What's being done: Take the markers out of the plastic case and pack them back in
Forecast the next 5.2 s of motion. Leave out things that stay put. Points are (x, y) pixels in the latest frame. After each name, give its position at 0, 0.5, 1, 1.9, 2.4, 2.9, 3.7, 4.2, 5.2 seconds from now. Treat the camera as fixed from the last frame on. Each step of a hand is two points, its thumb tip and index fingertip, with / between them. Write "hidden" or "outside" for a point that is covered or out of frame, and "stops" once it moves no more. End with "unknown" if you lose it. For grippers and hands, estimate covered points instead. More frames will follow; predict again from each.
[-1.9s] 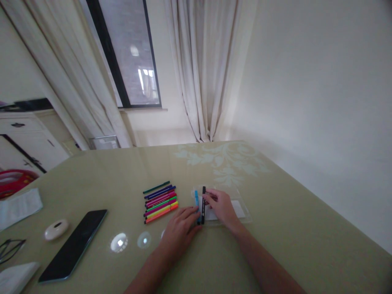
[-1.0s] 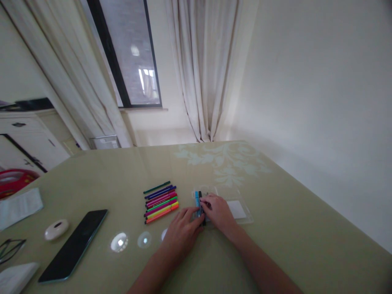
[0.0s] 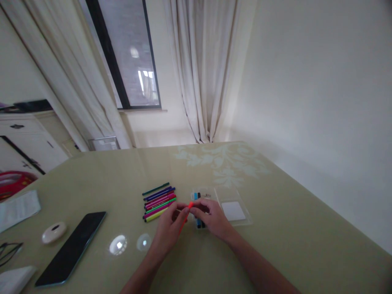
orange marker: (187, 212) (200, 202) (197, 204) (206, 208) (204, 210) stops
yellow marker: (158, 215) (158, 215) (158, 215) (158, 215) (158, 215) (173, 213) (217, 195) (206, 205) (207, 209)
left hand: (189, 207)/(189, 209) (195, 213)/(194, 212) (193, 214)/(191, 213) (198, 229)/(208, 218) (198, 226)/(205, 216) (173, 212)/(173, 213) (202, 231)/(208, 216) (200, 231)/(213, 221) (198, 231)/(212, 222)
right hand: (191, 207)/(189, 207) (207, 189)/(205, 192) (201, 195)/(197, 192) (204, 199)/(203, 196) (205, 203)/(203, 205) (205, 198)/(204, 201) (219, 181)/(217, 185) (207, 199)/(206, 196) (208, 205)/(207, 207)

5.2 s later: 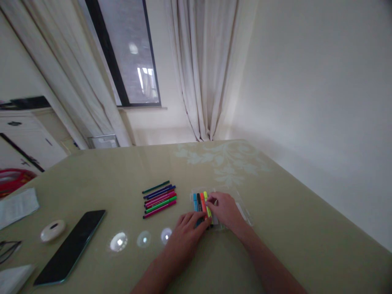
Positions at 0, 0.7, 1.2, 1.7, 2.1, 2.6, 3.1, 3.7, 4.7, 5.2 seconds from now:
magenta marker: (160, 210) (160, 210) (178, 210) (189, 222) (215, 203) (209, 209) (209, 211) (206, 213) stops
bright green marker: (160, 205) (160, 205) (160, 205) (160, 205) (160, 205) (160, 205) (160, 205) (173, 206) (217, 205) (215, 197)
left hand: (198, 230)/(212, 220) (188, 214)/(192, 208) (180, 208)/(181, 210) (192, 209)/(194, 206) (204, 232)/(210, 218) (200, 230)/(215, 222) (201, 228)/(211, 219) (171, 205)/(173, 206) (206, 241)/(211, 226) (204, 232)/(210, 221)
right hand: (208, 203)/(207, 205) (206, 199)/(208, 204) (208, 191)/(208, 199) (195, 203)/(194, 206) (212, 186)/(212, 190) (208, 199)/(207, 197) (208, 201)/(206, 203) (206, 196)/(205, 199) (216, 191)/(213, 193) (213, 187)/(212, 188)

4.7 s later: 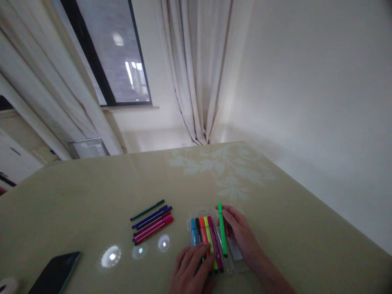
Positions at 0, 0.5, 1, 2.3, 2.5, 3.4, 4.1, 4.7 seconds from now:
bright green marker: (222, 229) (220, 224) (220, 224) (216, 233) (216, 234) (209, 245) (211, 247) (210, 252)
clear plastic marker case: (224, 242) (224, 242) (218, 242) (213, 236) (213, 235) (213, 235) (213, 235) (209, 235)
left hand: (210, 273)/(215, 253) (208, 263)/(214, 248) (209, 262)/(208, 247) (206, 263)/(212, 240) (207, 263)/(212, 244) (203, 244)/(200, 245) (209, 262)/(213, 239) (207, 262)/(211, 241)
right hand: (220, 210)/(215, 210) (217, 206)/(214, 205) (215, 203)/(211, 202) (212, 210)/(210, 211) (212, 210)/(210, 210) (207, 224)/(203, 215) (207, 223)/(205, 217) (210, 220)/(205, 217)

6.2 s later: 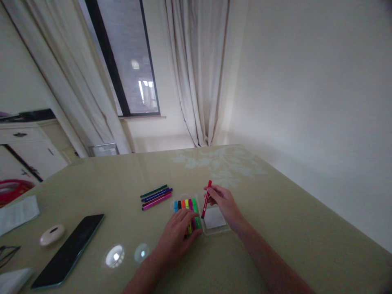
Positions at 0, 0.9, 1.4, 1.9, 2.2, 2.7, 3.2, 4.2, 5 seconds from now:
red marker: (206, 199) (203, 215) stops
pink marker: (157, 203) (157, 203) (162, 202) (195, 206) (198, 204) (211, 206) (207, 213) (200, 217) (200, 217)
brown marker: (157, 199) (157, 199) (157, 199) (157, 199) (157, 199) (157, 199) (157, 199) (161, 198) (187, 199)
clear plastic marker case: (200, 215) (200, 216) (200, 216) (200, 216) (200, 216) (200, 216) (200, 216) (200, 216) (193, 210)
left hand: (198, 229)/(200, 218) (201, 232)/(205, 219) (158, 205)/(157, 206) (192, 211)/(194, 210) (193, 214)/(195, 209) (203, 236)/(209, 219) (202, 235)/(210, 221) (153, 202)/(154, 199) (181, 204)/(182, 204)
right hand: (207, 188)/(204, 191) (202, 209)/(202, 213) (203, 202)/(203, 205) (196, 200)/(195, 204) (201, 194)/(198, 193) (208, 195)/(207, 195) (206, 205)/(203, 204) (204, 204)/(204, 208) (194, 205)/(194, 203)

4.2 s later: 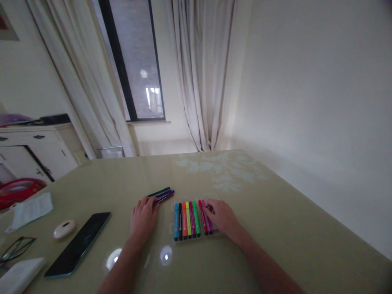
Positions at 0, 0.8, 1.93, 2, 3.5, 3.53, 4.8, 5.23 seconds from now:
brown marker: (163, 199) (188, 200) (206, 200) (205, 199) (202, 206) stops
clear plastic marker case: (200, 219) (194, 212) stops
left hand: (156, 204)/(157, 201) (182, 206)/(183, 206) (205, 225)/(203, 208) (204, 225)/(203, 208) (204, 227)/(205, 209) (204, 227)/(205, 209) (202, 226)/(207, 215) (202, 226)/(207, 216)
right hand: (205, 207)/(204, 212) (195, 208)/(195, 206) (205, 192)/(205, 196) (205, 192)/(204, 196) (203, 204)/(202, 198) stops

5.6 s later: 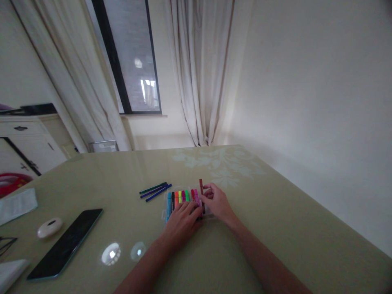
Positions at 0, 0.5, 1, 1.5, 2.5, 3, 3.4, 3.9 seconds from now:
dark blue marker: (159, 193) (159, 193) (159, 193) (161, 191) (192, 198) (213, 193) (205, 202) (206, 202)
left hand: (199, 221)/(204, 210) (200, 221)/(206, 210) (202, 220)/(206, 212) (159, 195)/(158, 191) (187, 205)/(190, 203) (200, 221)/(206, 209) (196, 220)/(207, 211) (193, 220)/(207, 209)
right hand: (201, 196)/(202, 189) (198, 197)/(199, 194) (202, 200)/(202, 204) (204, 197)/(201, 199) (199, 191)/(195, 192) (213, 183)/(211, 184) (203, 193)/(202, 193) (205, 194)/(203, 195)

